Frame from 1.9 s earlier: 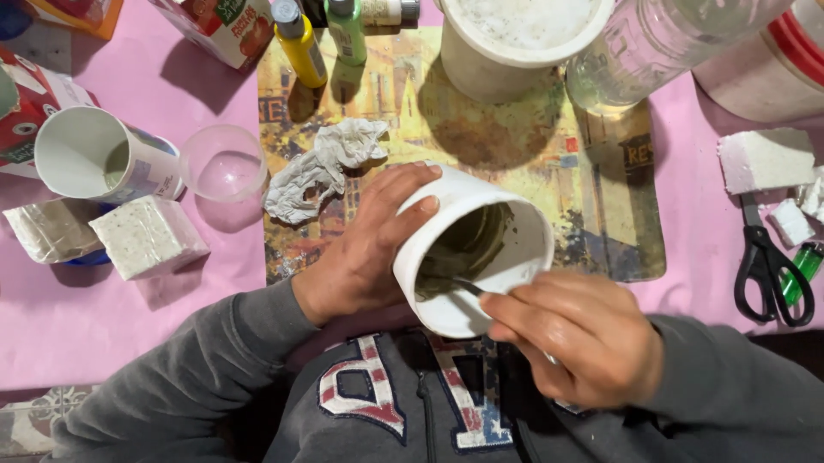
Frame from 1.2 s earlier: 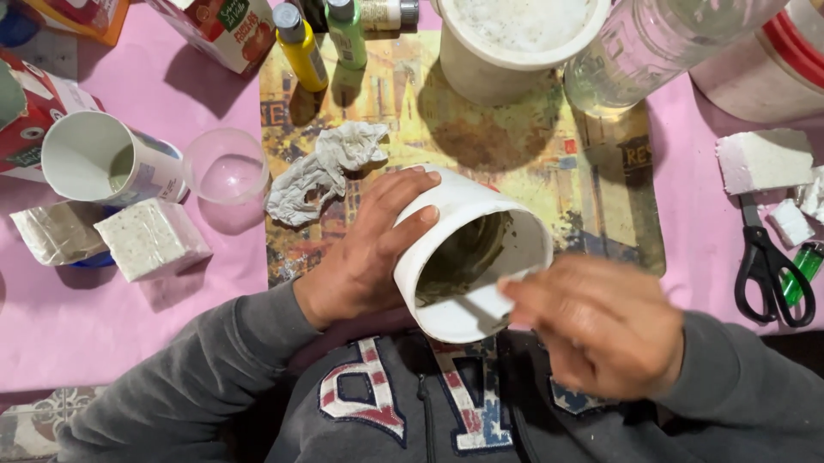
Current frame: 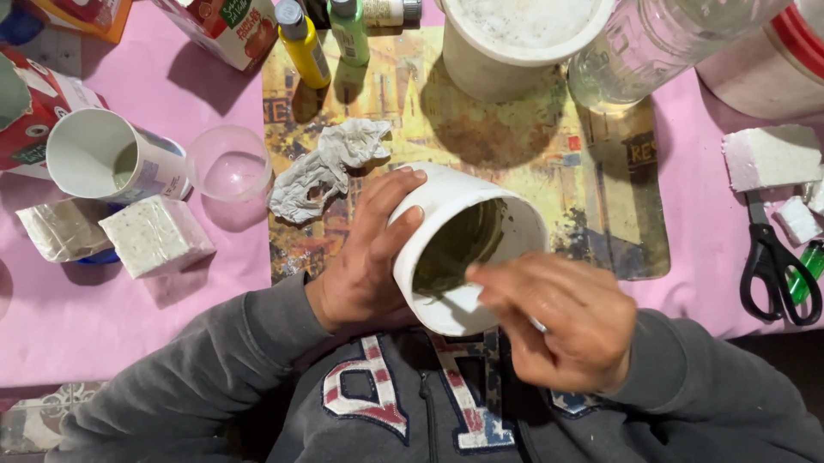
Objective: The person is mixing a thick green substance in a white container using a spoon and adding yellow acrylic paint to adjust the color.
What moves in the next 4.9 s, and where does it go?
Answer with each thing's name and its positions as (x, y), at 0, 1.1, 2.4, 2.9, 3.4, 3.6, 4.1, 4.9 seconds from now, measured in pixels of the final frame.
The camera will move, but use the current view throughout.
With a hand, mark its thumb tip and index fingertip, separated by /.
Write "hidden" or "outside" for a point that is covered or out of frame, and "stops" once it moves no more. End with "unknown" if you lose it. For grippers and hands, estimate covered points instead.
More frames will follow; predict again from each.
white plastic mixing container: (467, 248) (460, 238) (471, 246) (479, 242) (490, 244) (494, 235) (492, 238) (496, 244)
metal spoon: (458, 270) (485, 283) (488, 238) (509, 233) (524, 229) (518, 242) (504, 277) (530, 287)
left hand: (453, 295)/(414, 209) (437, 258)/(411, 209) (447, 261)/(449, 207) (452, 273)/(470, 191) (460, 278)/(488, 209) (466, 278)/(501, 202) (461, 274)/(476, 206) (461, 270)/(488, 225)
right hand: (488, 286)/(482, 269) (528, 344)/(519, 309) (541, 288)/(508, 249) (569, 224)/(587, 248) (578, 254)/(595, 267) (540, 274)/(546, 268) (559, 302)/(555, 297) (569, 313)/(566, 300)

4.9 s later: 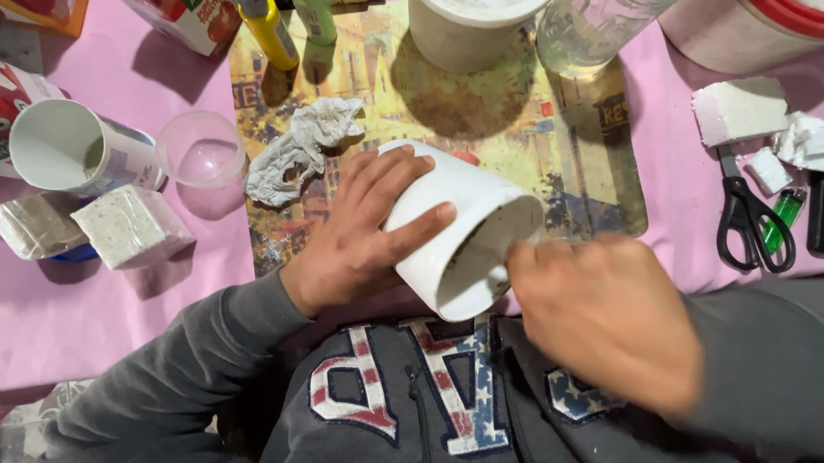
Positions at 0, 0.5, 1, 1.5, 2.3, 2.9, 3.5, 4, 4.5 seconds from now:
white plastic mixing container: (461, 229) (459, 228) (464, 228) (456, 218) (445, 238) (458, 233) (447, 224) stops
metal spoon: (500, 270) (482, 274) (488, 254) (485, 234) (479, 193) (466, 236) (484, 235) (483, 210) (477, 210)
left hand: (431, 258)/(448, 210) (428, 251)/(441, 198) (436, 267)/(455, 182) (428, 268)/(447, 161) (391, 276)/(481, 152) (407, 283)/(468, 167) (428, 241)/(404, 189) (430, 246)/(414, 186) (427, 253)/(413, 195)
right hand: (539, 294)/(535, 281) (547, 305)/(559, 303) (550, 281)/(559, 281) (518, 222)/(540, 240) (498, 211)/(486, 177) (493, 246)/(522, 256) (534, 259)/(528, 253) (528, 247)/(538, 250) (518, 243)/(523, 250)

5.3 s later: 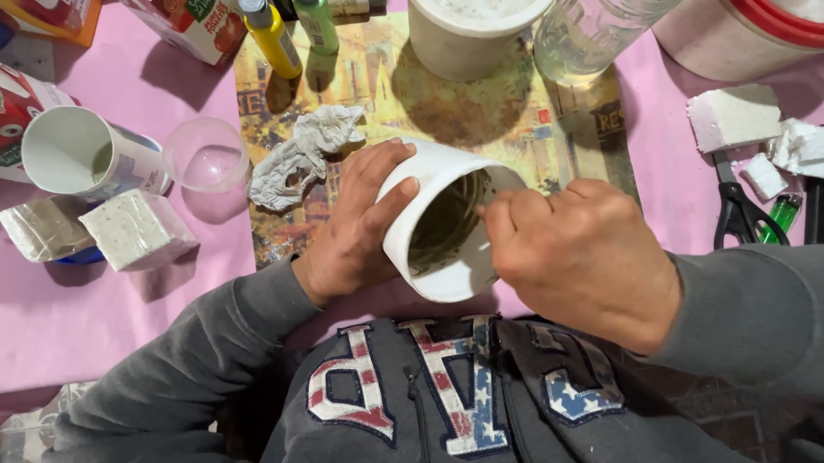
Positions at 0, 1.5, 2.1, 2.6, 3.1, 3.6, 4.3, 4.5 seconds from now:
white plastic mixing container: (449, 221) (444, 215) (415, 201) (429, 206) (446, 231) (445, 214) (458, 223) (456, 221)
metal spoon: (471, 210) (467, 200) (440, 187) (443, 242) (472, 235) (476, 234) (482, 233) (493, 200)
left hand: (432, 249)/(416, 190) (433, 236)/(396, 180) (401, 213)/(358, 205) (415, 213)/(358, 179) (416, 253)/(427, 172) (424, 249)/(425, 176) (427, 249)/(439, 169) (425, 260)/(444, 164)
right hand: (509, 225)/(533, 238) (486, 203)/(519, 228) (465, 199)/(495, 216) (504, 241)/(527, 251) (524, 263)/(546, 255) (532, 206)/(539, 220) (529, 246)/(528, 229) (533, 219)/(541, 213)

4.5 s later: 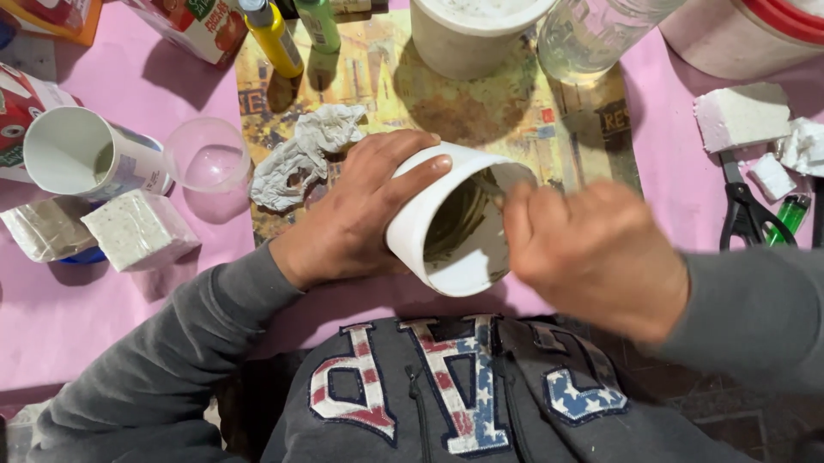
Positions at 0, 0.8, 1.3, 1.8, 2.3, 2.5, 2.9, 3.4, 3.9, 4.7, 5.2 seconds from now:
white plastic mixing container: (457, 219) (459, 224) (466, 223) (450, 207) (416, 189) (421, 204) (424, 203) (438, 205) (429, 199) (441, 209) (435, 220)
metal spoon: (494, 198) (464, 228) (473, 262) (445, 238) (434, 223) (458, 220) (475, 244) (480, 229) (473, 259) (433, 243) (457, 230)
left hand: (426, 258)/(444, 162) (427, 267)/(456, 166) (428, 253)/(461, 172) (437, 235)/(404, 174) (372, 211)/(351, 196) (402, 218)/(363, 195) (411, 227)/(382, 200) (407, 224)/(409, 205) (406, 234)/(404, 186) (425, 243)/(400, 158) (419, 239)/(373, 170)
right hand: (534, 216)/(542, 211) (508, 234)/(520, 235) (533, 272)/(525, 263) (494, 254)/(506, 256) (486, 233)/(494, 240) (539, 250)/(552, 241) (531, 267)/(546, 277) (540, 259)/(547, 264) (545, 292)/(545, 273) (478, 258)/(481, 240) (524, 259)/(529, 247)

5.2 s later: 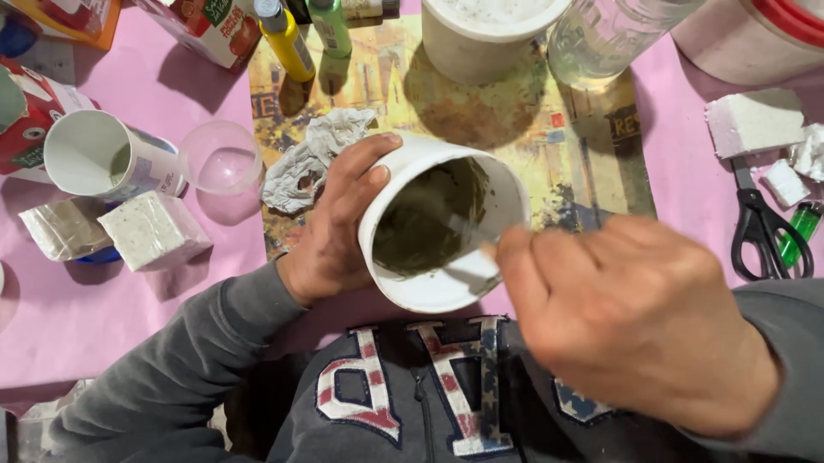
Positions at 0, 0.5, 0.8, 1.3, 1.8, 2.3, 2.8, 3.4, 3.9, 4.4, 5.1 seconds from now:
white plastic mixing container: (443, 221) (438, 202) (446, 211) (452, 233) (449, 238) (448, 243) (457, 264) (456, 234) (457, 233) (457, 236) (464, 228)
metal spoon: (465, 231) (475, 167) (442, 247) (465, 197) (473, 196) (477, 239) (479, 274) (486, 246) (488, 212) (493, 225) (489, 232)
left hand: (427, 241)/(381, 172) (433, 216)/(397, 190) (433, 226)/(373, 191) (413, 302)/(433, 146) (407, 290)/(470, 147) (387, 287)/(499, 173) (405, 306)/(490, 189) (427, 259)/(436, 183) (427, 266)/(445, 176) (425, 262)/(448, 190) (429, 260)/(450, 180)
right hand: (532, 261)/(538, 249) (494, 176)/(530, 212) (515, 269)/(513, 261) (547, 238)/(576, 195) (515, 207)/(532, 181) (515, 230)/(551, 193) (506, 281)/(525, 286) (520, 243)/(537, 263) (541, 240)/(555, 247) (541, 227)/(557, 248) (535, 255)/(538, 250)

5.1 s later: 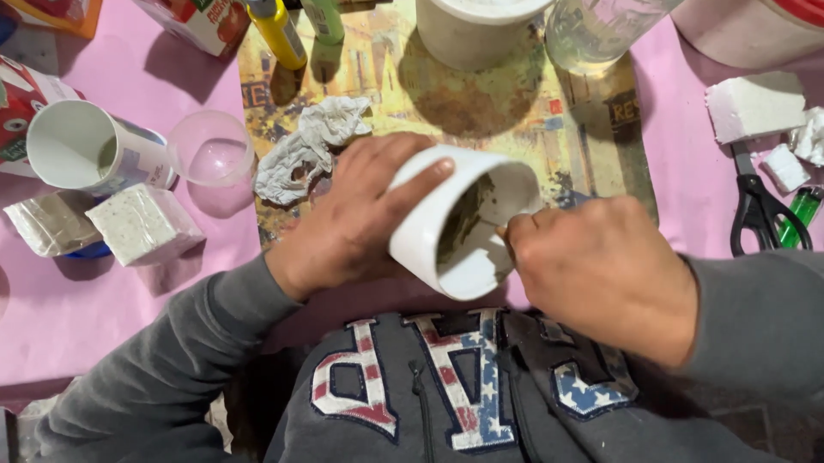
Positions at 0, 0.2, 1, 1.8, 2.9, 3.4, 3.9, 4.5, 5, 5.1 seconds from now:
metal spoon: (489, 225) (468, 240) (462, 258) (496, 257) (521, 250) (493, 259) (488, 223) (486, 253) (501, 240) (507, 239)
left hand: (428, 253)/(450, 172) (426, 255)/(447, 179) (425, 257)/(444, 182) (429, 261)/(455, 182) (433, 272)/(463, 178) (441, 285)/(469, 182) (439, 288)/(474, 183) (441, 283)/(461, 176) stops
right hand: (536, 249)/(539, 243) (504, 249)/(533, 263) (519, 286)/(519, 273) (540, 271)/(544, 268) (565, 267)/(579, 267) (531, 279)/(558, 279) (502, 241)/(515, 259) (514, 264)/(537, 276) (554, 269)/(574, 275) (548, 261)/(571, 268)

